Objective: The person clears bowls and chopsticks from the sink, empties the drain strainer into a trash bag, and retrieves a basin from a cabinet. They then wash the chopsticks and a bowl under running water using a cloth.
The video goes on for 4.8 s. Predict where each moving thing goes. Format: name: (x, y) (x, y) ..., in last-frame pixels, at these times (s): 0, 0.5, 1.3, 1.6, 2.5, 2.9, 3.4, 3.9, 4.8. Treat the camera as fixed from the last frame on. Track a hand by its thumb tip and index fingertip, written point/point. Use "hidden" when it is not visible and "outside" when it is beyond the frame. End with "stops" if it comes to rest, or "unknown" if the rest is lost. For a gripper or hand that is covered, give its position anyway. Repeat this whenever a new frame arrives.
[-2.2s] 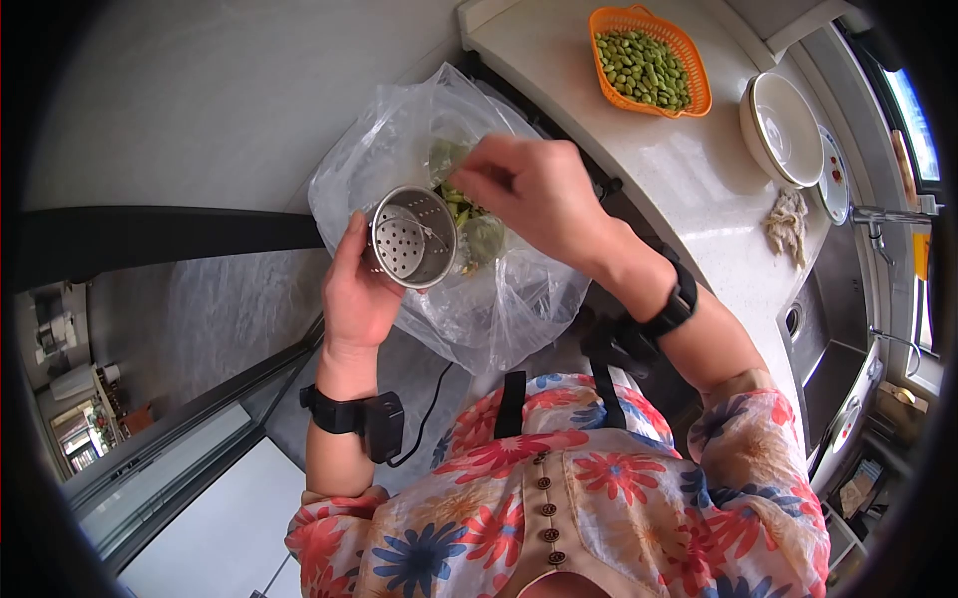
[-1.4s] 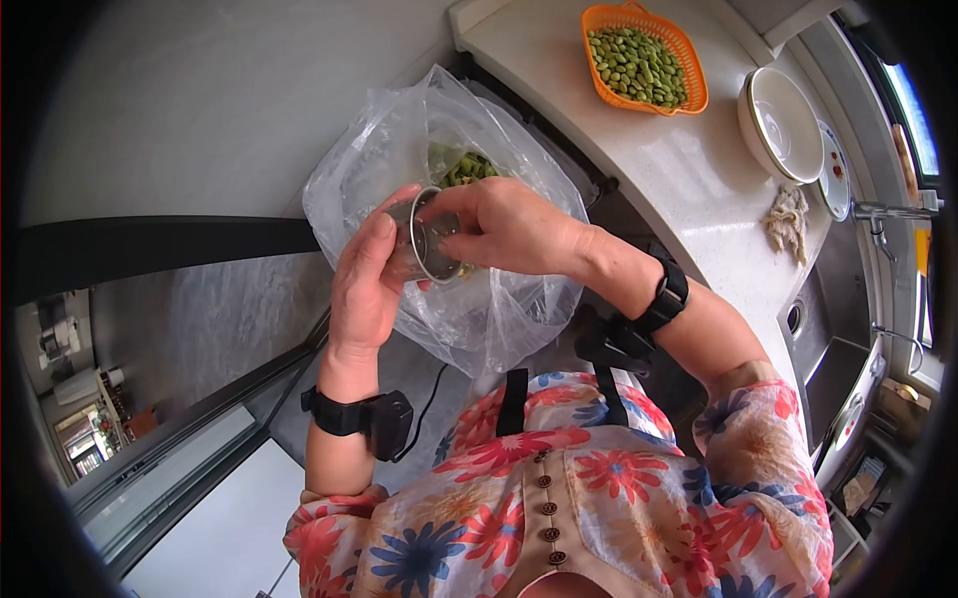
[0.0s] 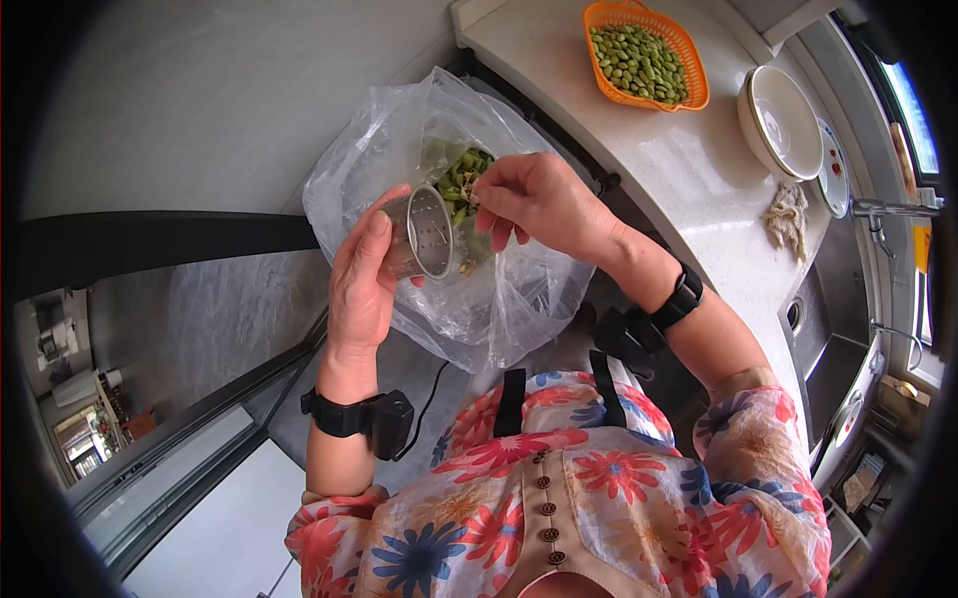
metal drain strainer: (418, 233) (403, 240) (435, 240) (601, 305) (817, 342) (795, 317) stops
cabinet door: hidden hidden hidden hidden hidden hidden hidden (787, 510) (741, 479)
left hand: (375, 215)/(405, 190) (359, 223)/(389, 193) (364, 226)/(399, 196) (515, 282)/(539, 244) (808, 362)/(807, 346) (821, 324)/(819, 310) (822, 347)/(820, 337) (793, 466)/(793, 459) (695, 490)/(702, 483)
right hand: (483, 196)/(479, 203) (475, 200)/(468, 182) (520, 255)/(485, 221) (611, 361)/(614, 336) (818, 349)/(816, 346) (786, 337)/(786, 324) (808, 348)/(803, 337) (796, 477)/(790, 478) (666, 477)/(665, 474)

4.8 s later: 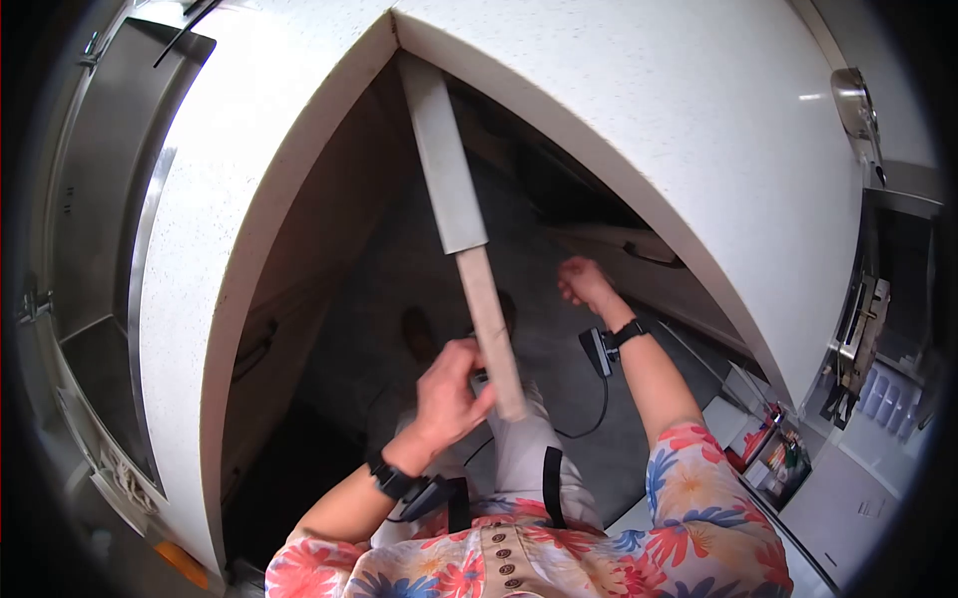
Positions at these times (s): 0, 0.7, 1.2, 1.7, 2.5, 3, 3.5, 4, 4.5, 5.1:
stainless steel basin: hidden (539, 167) (534, 161) (489, 249) (654, 447) hidden (90, 339) (117, 316) (126, 315) (126, 315)
bunch of black chopsticks: (189, 21) (189, 21) (189, 21) (189, 21) (189, 21) (189, 21) (189, 21) (189, 21) outside (141, 132)
cabinet door: (461, 239) (338, 236) (307, 251) (357, 247) (562, 226) hidden hidden hidden hidden hidden
left hand: (500, 383)/(484, 361) (338, 362)/(331, 347) (308, 360)/(305, 353) (363, 363)/(347, 343) (578, 362)/(580, 304) (196, 541)/(180, 516) (137, 517)/(128, 503) (132, 503)/(124, 488) (92, 458)/(86, 443) (64, 409)/(60, 382)
right hand: (561, 271)/(557, 270) (520, 207)/(522, 207) (525, 189)/(523, 188) (506, 280)/(509, 282) (692, 482)/(703, 476) unknown

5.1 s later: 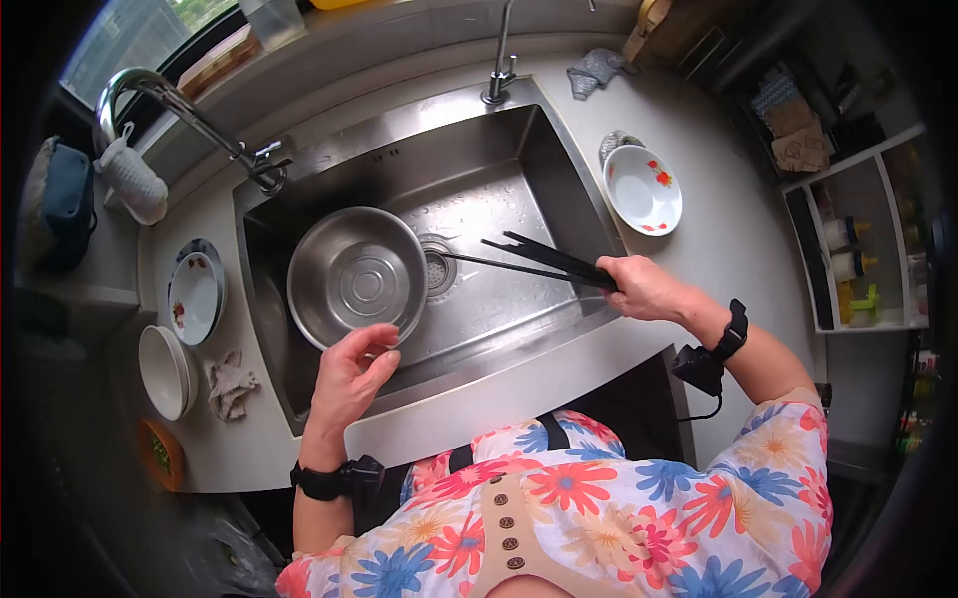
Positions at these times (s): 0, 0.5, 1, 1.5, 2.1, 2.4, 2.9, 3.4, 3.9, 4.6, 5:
bunch of black chopsticks: (551, 262) (282, 292) (323, 300) (312, 289) (341, 305) (345, 304) (334, 284) (326, 287) (347, 289) (330, 302) (339, 292)
left hand: (398, 357)/(393, 331) (276, 268)/(278, 258) (316, 271)/(319, 265) (252, 256)/(286, 241) (265, 260)/(295, 239) (282, 267)/(312, 248) (331, 296)/(289, 270) (328, 313)/(330, 331) (346, 333)/(344, 343) (349, 325)/(327, 295) (351, 327)/(349, 329)
right hand: (610, 293)/(607, 283) (319, 287)/(303, 263) (282, 168)/(289, 162) (272, 245)/(274, 245) (288, 241)/(295, 253) (291, 246)/(299, 240) (292, 224)/(296, 238) (303, 248)/(310, 259) (315, 193)/(326, 212) (273, 268)/(293, 282) (312, 202)/(318, 219)

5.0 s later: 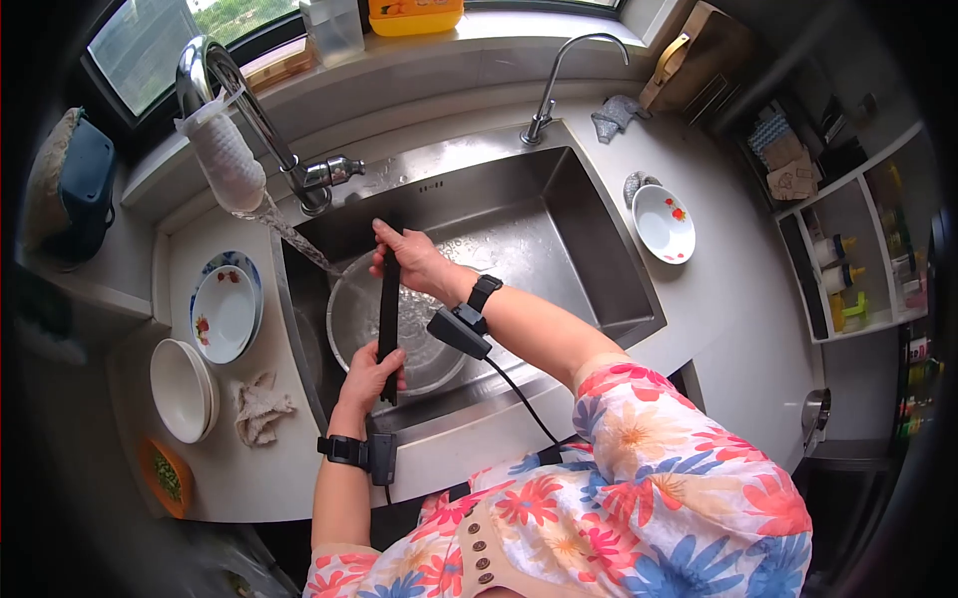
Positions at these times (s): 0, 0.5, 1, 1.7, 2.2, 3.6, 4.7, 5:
bunch of black chopsticks: (389, 315) (386, 336) (388, 339) (396, 358) (368, 370) (383, 302) (387, 293) (369, 326)
gray dishcloth: (615, 117) (615, 117) (585, 145) (365, 305) (406, 282) (374, 373) stops
left hand: (405, 349)/(400, 352) (397, 355)/(404, 364) (398, 349)/(409, 358) (392, 357)/(405, 372) (380, 386)/(385, 404) (398, 311)/(395, 300) (390, 341)/(386, 342) (381, 344)/(379, 359)
right hand: (373, 223)/(375, 241) (599, 130)/(601, 120) (587, 146)/(589, 144) (368, 292)/(374, 291) (409, 268)/(413, 272) (378, 305)/(373, 279) (377, 222)/(380, 232) (354, 263)/(360, 277)

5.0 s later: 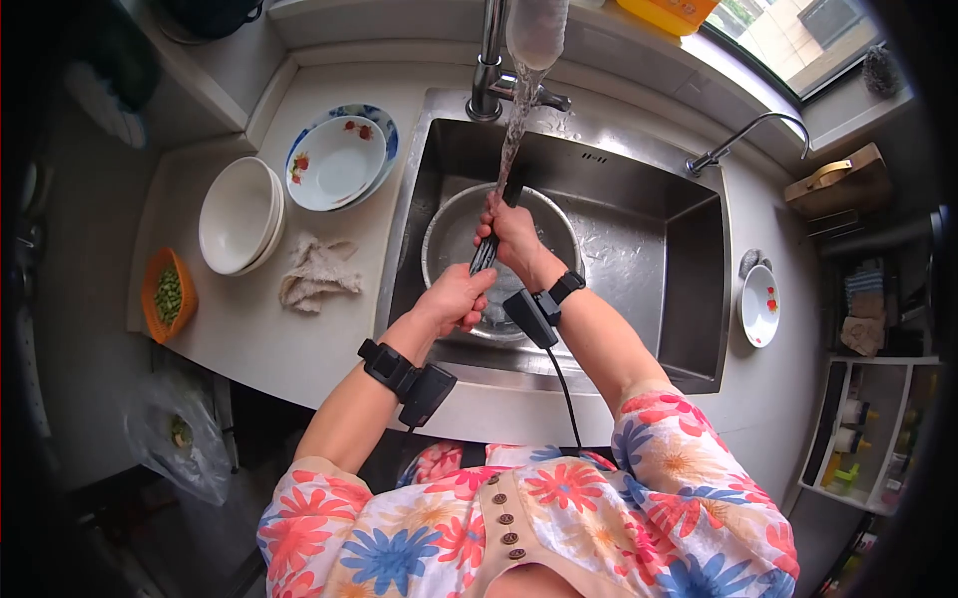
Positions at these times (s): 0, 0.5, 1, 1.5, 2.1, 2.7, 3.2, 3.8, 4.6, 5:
bunch of black chopsticks: (486, 251) (523, 267) (543, 259) (530, 268) (571, 275) (480, 278) (469, 275) (465, 277) (465, 282) (481, 284)
gray dishcloth: (498, 306) (498, 306) (529, 294) (553, 284) (507, 261) (510, 257) (512, 254) (513, 251) (517, 241) (507, 244)
left hand: (496, 274)/(486, 288) (478, 276)/(469, 263) (491, 301)/(496, 295) (540, 263)/(538, 265) (501, 265)/(491, 270) (481, 292)/(481, 295) (468, 292)/(471, 290) (467, 296)/(465, 298) (464, 306)/(465, 313) (481, 306)/(475, 303)
right hand: (498, 186)/(495, 201) (575, 274)/(588, 285) (564, 283)/(575, 305) (541, 290)/(547, 308) (581, 311)/(589, 327) (519, 304)/(523, 305) (513, 254)/(513, 255) (517, 247)/(514, 248) (515, 244)/(521, 250) (488, 262)/(487, 259)

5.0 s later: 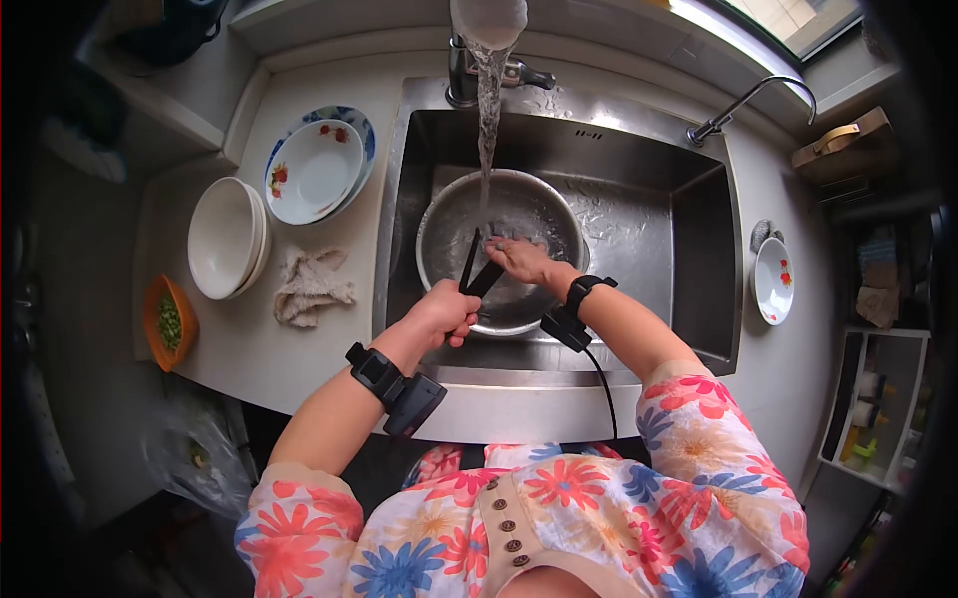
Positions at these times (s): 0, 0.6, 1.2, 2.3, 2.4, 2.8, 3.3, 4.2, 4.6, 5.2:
bunch of black chopsticks: (477, 281) (469, 275) (474, 278) (494, 218) (498, 220) (512, 212) (481, 241) (496, 265) (516, 246) (534, 269)
left hand: (479, 305)/(473, 302) (446, 310)/(445, 297) (469, 298)/(464, 302) (434, 240)/(465, 261) (449, 259)/(462, 268) (470, 281)/(460, 261) (476, 258)/(474, 287) (446, 266)/(426, 248) (468, 211)/(422, 206) (470, 190)/(474, 203)
right hand: (486, 255)/(486, 250) (489, 263)/(486, 250) (519, 262)/(499, 236) (469, 229)/(474, 230) (474, 218)/(479, 225) (496, 192)/(491, 211) (474, 195)/(473, 210) (556, 279)/(564, 306) (554, 277)/(566, 305) (601, 311)/(624, 336)

